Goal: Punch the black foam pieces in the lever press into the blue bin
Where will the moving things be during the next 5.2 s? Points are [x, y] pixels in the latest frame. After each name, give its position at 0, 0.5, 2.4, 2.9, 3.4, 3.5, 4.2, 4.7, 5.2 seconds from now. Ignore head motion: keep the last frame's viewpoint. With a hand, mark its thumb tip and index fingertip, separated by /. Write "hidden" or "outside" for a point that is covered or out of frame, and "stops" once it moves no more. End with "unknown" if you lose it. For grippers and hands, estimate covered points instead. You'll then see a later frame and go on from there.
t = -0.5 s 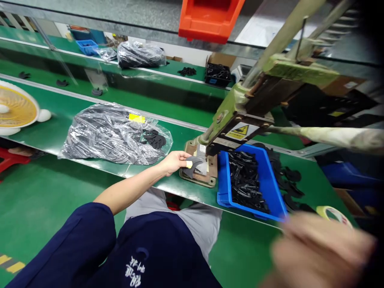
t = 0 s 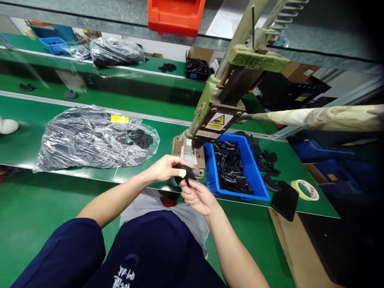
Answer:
curved black foam piece: [186, 174] [192, 183] hidden hidden [106, 96] stops
thin black plastic strip: hidden hidden hidden hidden hidden hidden [206, 186] [196, 186] [191, 181]
left hand: [189, 174]/[190, 169] [193, 184]/[197, 184] unknown
right hand: [187, 181]/[183, 186] [187, 189]/[182, 192] [223, 177]/[225, 175] unknown

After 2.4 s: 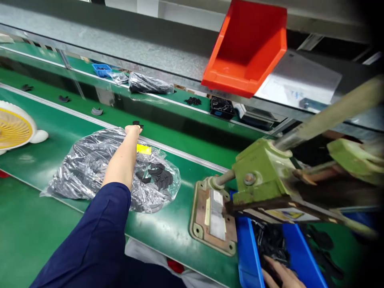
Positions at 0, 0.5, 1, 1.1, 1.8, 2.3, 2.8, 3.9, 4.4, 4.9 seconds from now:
press lever with taped handle: [357, 226] [357, 226] [357, 226] [357, 226] [357, 226] [357, 226] [357, 226] [357, 226] [357, 226] [297, 249]
thin black plastic strip: hidden hidden hidden hidden outside outside [227, 277] [215, 207] [218, 206] [218, 209]

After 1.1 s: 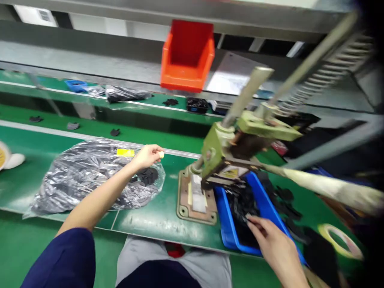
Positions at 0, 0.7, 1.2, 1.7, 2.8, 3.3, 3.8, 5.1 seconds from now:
press lever with taped handle: [321, 186] [321, 186] [321, 186] [321, 186] [321, 186] [321, 186] [264, 207] [240, 194]
thin black plastic strip: hidden [226, 249] [213, 247] [205, 238] [195, 188] [197, 188] [198, 190] hidden
left hand: [163, 155]/[164, 155] [221, 250]/[222, 248] [206, 248]/[212, 246] [200, 243]/[203, 239] [191, 188]/[193, 190] [189, 191]/[197, 191] [188, 192]/[198, 192] [158, 173]/[158, 172]
right hand: [248, 221]/[247, 220] [228, 252]/[231, 247] [214, 253]/[217, 249] [206, 239]/[207, 234] [235, 256]/[230, 260] [374, 253]/[344, 221] [333, 285]/[309, 285] [287, 271]/[287, 279]

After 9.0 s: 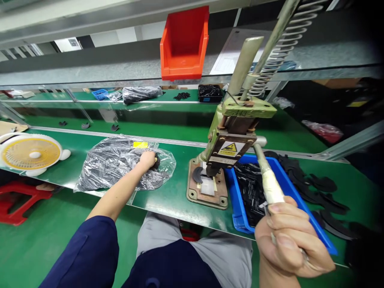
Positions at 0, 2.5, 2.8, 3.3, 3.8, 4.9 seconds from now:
press lever with taped handle: [272, 186] [278, 189] [278, 189] [299, 183] [380, 149] [380, 149]
curved black foam piece: [197, 174] hidden [204, 179] [202, 177] [197, 188] [209, 197]
right hand: [277, 231]/[277, 241] [281, 234]/[280, 242] [280, 233]/[281, 242] [322, 232]/[347, 222] [213, 191]/[209, 191] [209, 208]/[202, 209]

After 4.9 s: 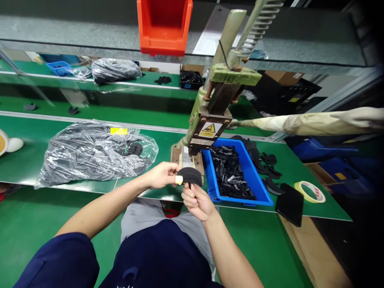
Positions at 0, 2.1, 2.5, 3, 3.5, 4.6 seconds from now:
curved black foam piece: [190, 175] [109, 110] stops
thin black plastic strip: hidden hidden [236, 178] [204, 201] [194, 202] [188, 199]
left hand: [187, 181]/[184, 180] [130, 108]/[126, 105] [167, 148]/[165, 146] [199, 201]/[204, 200] [189, 202]/[192, 201] [183, 196]/[186, 198]
right hand: [189, 186]/[183, 187] [226, 178]/[230, 186] [238, 176]/[235, 177] [203, 201]/[201, 197] [193, 205]/[193, 201] [190, 195]/[185, 198]

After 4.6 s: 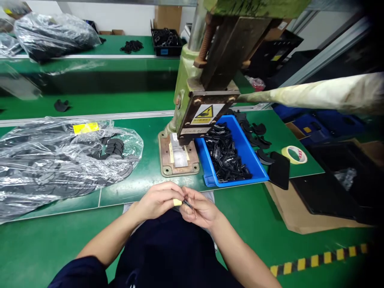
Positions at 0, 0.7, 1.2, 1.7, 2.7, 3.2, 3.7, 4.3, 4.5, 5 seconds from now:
press lever with taped handle: [318, 94] [318, 94] [318, 94] [244, 148] [248, 151] [249, 149] [250, 150] [250, 150] [249, 150] [246, 151]
thin black plastic strip: [187, 202] [175, 148] [174, 148] [177, 149] hidden hidden hidden hidden hidden hidden
curved black foam piece: hidden hidden hidden hidden [111, 136] [171, 152] stops
left hand: [181, 202]/[185, 203] [170, 150]/[174, 150] [168, 152]/[177, 151] [169, 154]/[177, 152] [117, 143]/[116, 137] [176, 147]/[169, 145] [171, 150]/[169, 148] [169, 150]/[169, 144] [174, 149]/[170, 145] [146, 138]/[145, 135]
right hand: [189, 200]/[183, 198] [219, 198]/[214, 201] unknown

